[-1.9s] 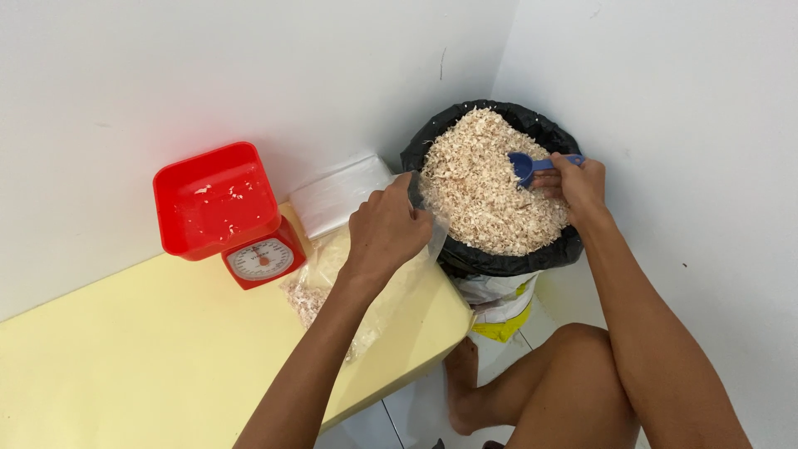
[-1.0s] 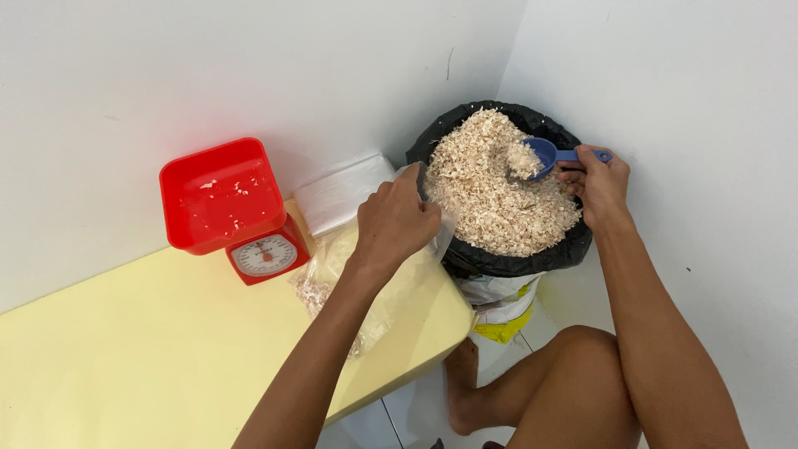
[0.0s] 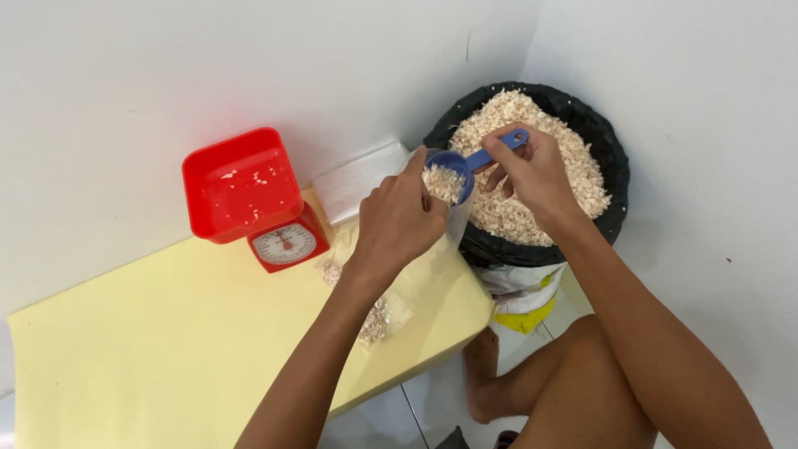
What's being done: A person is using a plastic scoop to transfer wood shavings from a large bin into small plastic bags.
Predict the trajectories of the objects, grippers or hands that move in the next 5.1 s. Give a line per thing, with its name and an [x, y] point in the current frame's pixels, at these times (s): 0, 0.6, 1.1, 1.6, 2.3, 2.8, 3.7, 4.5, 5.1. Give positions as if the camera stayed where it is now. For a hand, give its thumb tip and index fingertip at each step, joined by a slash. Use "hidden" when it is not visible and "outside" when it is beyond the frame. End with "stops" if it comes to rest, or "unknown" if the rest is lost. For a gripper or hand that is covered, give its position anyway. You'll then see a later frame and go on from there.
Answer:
blue plastic scoop: [461, 171] [345, 215] [277, 258] [274, 258] [460, 149] [545, 143] [549, 162] [561, 157] [565, 158]
clear plastic bag with wood shavings: [394, 262] [334, 293] [285, 307] [277, 328] [335, 289] [366, 269] [372, 265] stops
left hand: [425, 205]/[416, 154] [310, 252]/[297, 189] [217, 298]/[213, 235] [245, 277]/[239, 226] [358, 220]/[361, 211] [404, 204]/[398, 176] [423, 210]/[418, 177] [417, 208]/[413, 176] [416, 206]/[413, 175]
right hand: [485, 142]/[486, 143] [355, 211]/[356, 203] [288, 243]/[283, 242] [286, 254]/[276, 248] [488, 134]/[481, 126] [570, 131]/[564, 131] [575, 150]/[564, 155] [601, 144]/[588, 148] [606, 142]/[595, 146]

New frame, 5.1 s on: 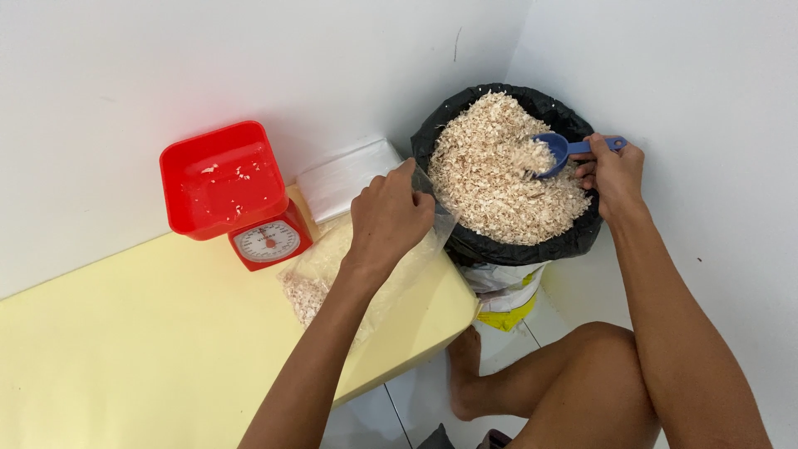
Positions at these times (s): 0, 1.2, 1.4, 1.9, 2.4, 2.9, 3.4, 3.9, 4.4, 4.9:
blue plastic scoop: [559, 152] [424, 196] [393, 206] [293, 241] [239, 275] [271, 264] [484, 120] [536, 149] [538, 154] [537, 156]
clear plastic bag with wood shavings: [368, 262] [350, 280] [345, 283] [296, 298] [220, 317] [260, 303] [320, 273] [362, 259] [361, 252] [366, 250]
left hand: [411, 201]/[407, 169] [378, 214]/[370, 168] [348, 229]/[340, 175] [243, 268]/[231, 203] [135, 320]/[90, 247] [185, 297]/[181, 243] [273, 234]/[270, 192] [379, 202]/[374, 164] [393, 201]/[391, 167] [403, 201]/[402, 166]
right hand: [600, 136]/[588, 141] [438, 172]/[434, 172] [404, 188]/[397, 187] [308, 236]/[301, 233] [262, 265]/[259, 259] [290, 256]/[285, 252] [510, 102]/[505, 106] [556, 130]/[549, 136] [553, 143]/[545, 149] [566, 143]/[555, 151]

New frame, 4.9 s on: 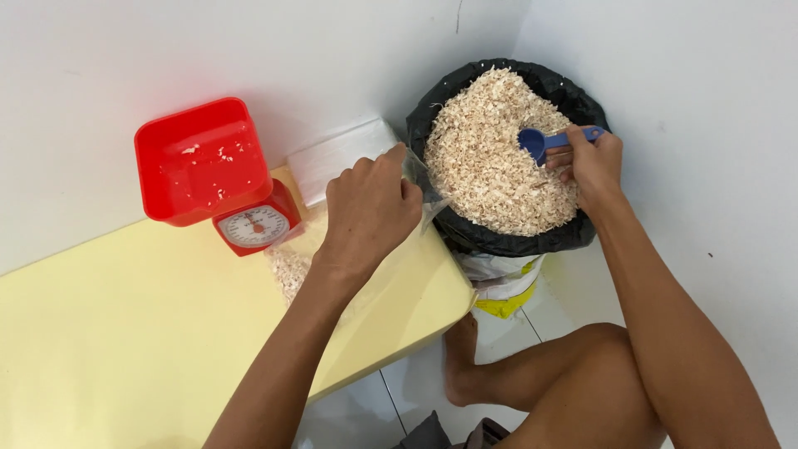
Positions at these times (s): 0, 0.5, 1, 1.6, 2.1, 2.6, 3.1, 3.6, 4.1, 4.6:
blue plastic scoop: [542, 142] [554, 136] [557, 134] [505, 127] [436, 165] [358, 203] [253, 239] [261, 238] [478, 109] [514, 155]
clear plastic bag with wood shavings: [355, 243] [360, 241] [358, 243] [354, 246] [341, 248] [313, 271] [262, 281] [255, 281] [329, 271] [358, 257]
left hand: [394, 191]/[394, 153] [394, 193]/[394, 153] [398, 195]/[392, 152] [383, 196]/[382, 153] [377, 201]/[372, 151] [319, 222]/[307, 158] [212, 274]/[190, 197] [197, 259]/[164, 188] [335, 211]/[319, 154] [401, 197]/[393, 153]
right hand: [573, 129]/[562, 136] [599, 122]/[582, 130] [604, 119]/[590, 123] [560, 102]/[542, 109] [471, 125]/[458, 133] [367, 197]/[363, 190] [268, 231]/[261, 236] [286, 231]/[281, 227] [533, 80]/[519, 88] [542, 127]/[538, 133]

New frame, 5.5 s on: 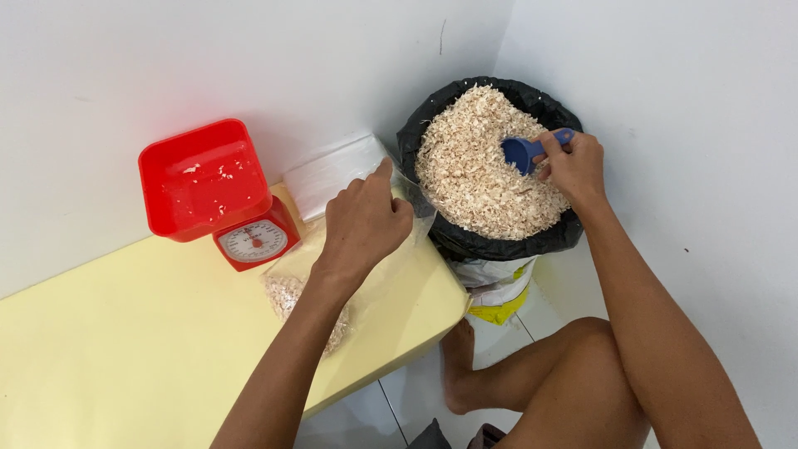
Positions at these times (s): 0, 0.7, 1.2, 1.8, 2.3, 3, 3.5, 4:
blue plastic scoop: [527, 151] [531, 147] [542, 133] [524, 122] [451, 157] [421, 174] [378, 181] [285, 207]
clear plastic bag with wood shavings: [349, 264] [348, 262] [348, 261] [351, 259] [352, 263] [351, 266] [344, 263] [309, 265]
left hand: [388, 203]/[381, 164] [386, 202]/[379, 160] [386, 200]/[379, 158] [392, 200]/[385, 154] [390, 200]/[383, 154] [387, 198]/[380, 153] [358, 202]/[344, 146] [262, 234]/[247, 166]
right hand: [548, 136]/[536, 145] [565, 133]/[550, 141] [586, 124]/[568, 129] [569, 107]/[552, 113] [487, 124]/[475, 132] [440, 142]/[434, 154] [389, 166]/[380, 173] [308, 198]/[319, 202]

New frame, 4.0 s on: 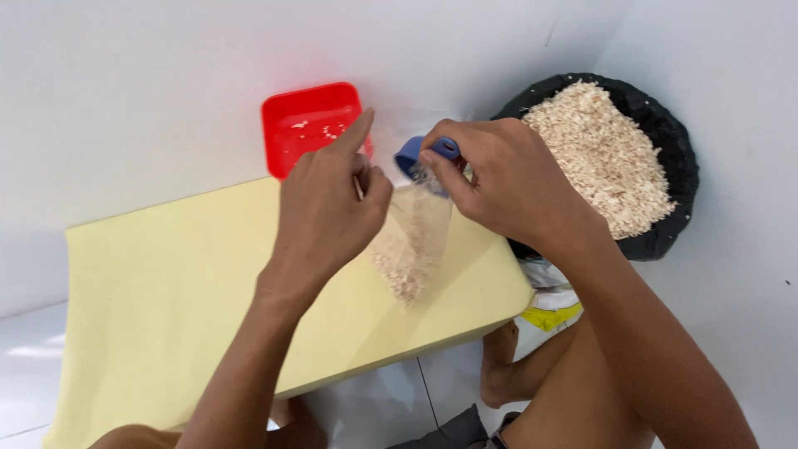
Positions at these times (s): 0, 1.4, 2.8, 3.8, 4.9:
blue plastic scoop: [420, 156] [597, 166] [558, 178] stops
clear plastic bag with wood shavings: [407, 222] [349, 203] [286, 225] [370, 204] [361, 185]
left hand: [374, 184]/[368, 122] [261, 198]/[262, 147] [233, 224]/[215, 220] [317, 270]/[318, 271] [306, 246]/[309, 237]
right hand: [429, 156]/[435, 162] [556, 174]/[597, 144] [358, 152]/[369, 155] [444, 241]/[422, 198] [394, 211]/[389, 204]

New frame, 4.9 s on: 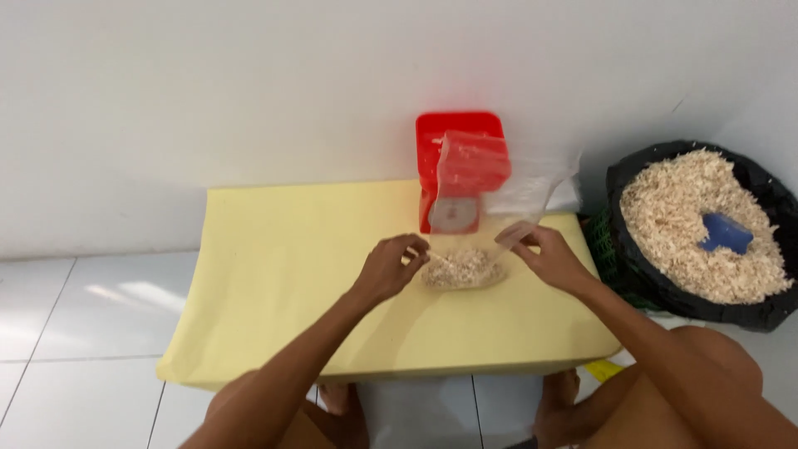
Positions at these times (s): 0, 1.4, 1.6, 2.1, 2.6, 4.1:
left hand: [424, 258]/[426, 251] [416, 295]/[413, 273] [418, 292]/[416, 287] [419, 271]/[419, 272] [428, 241]/[429, 226] [445, 271]/[440, 227]
right hand: [508, 244]/[501, 238] [493, 245]/[485, 232] [502, 229]/[490, 225] [503, 252]/[502, 246] [513, 231]/[513, 196] [507, 164]/[508, 132]

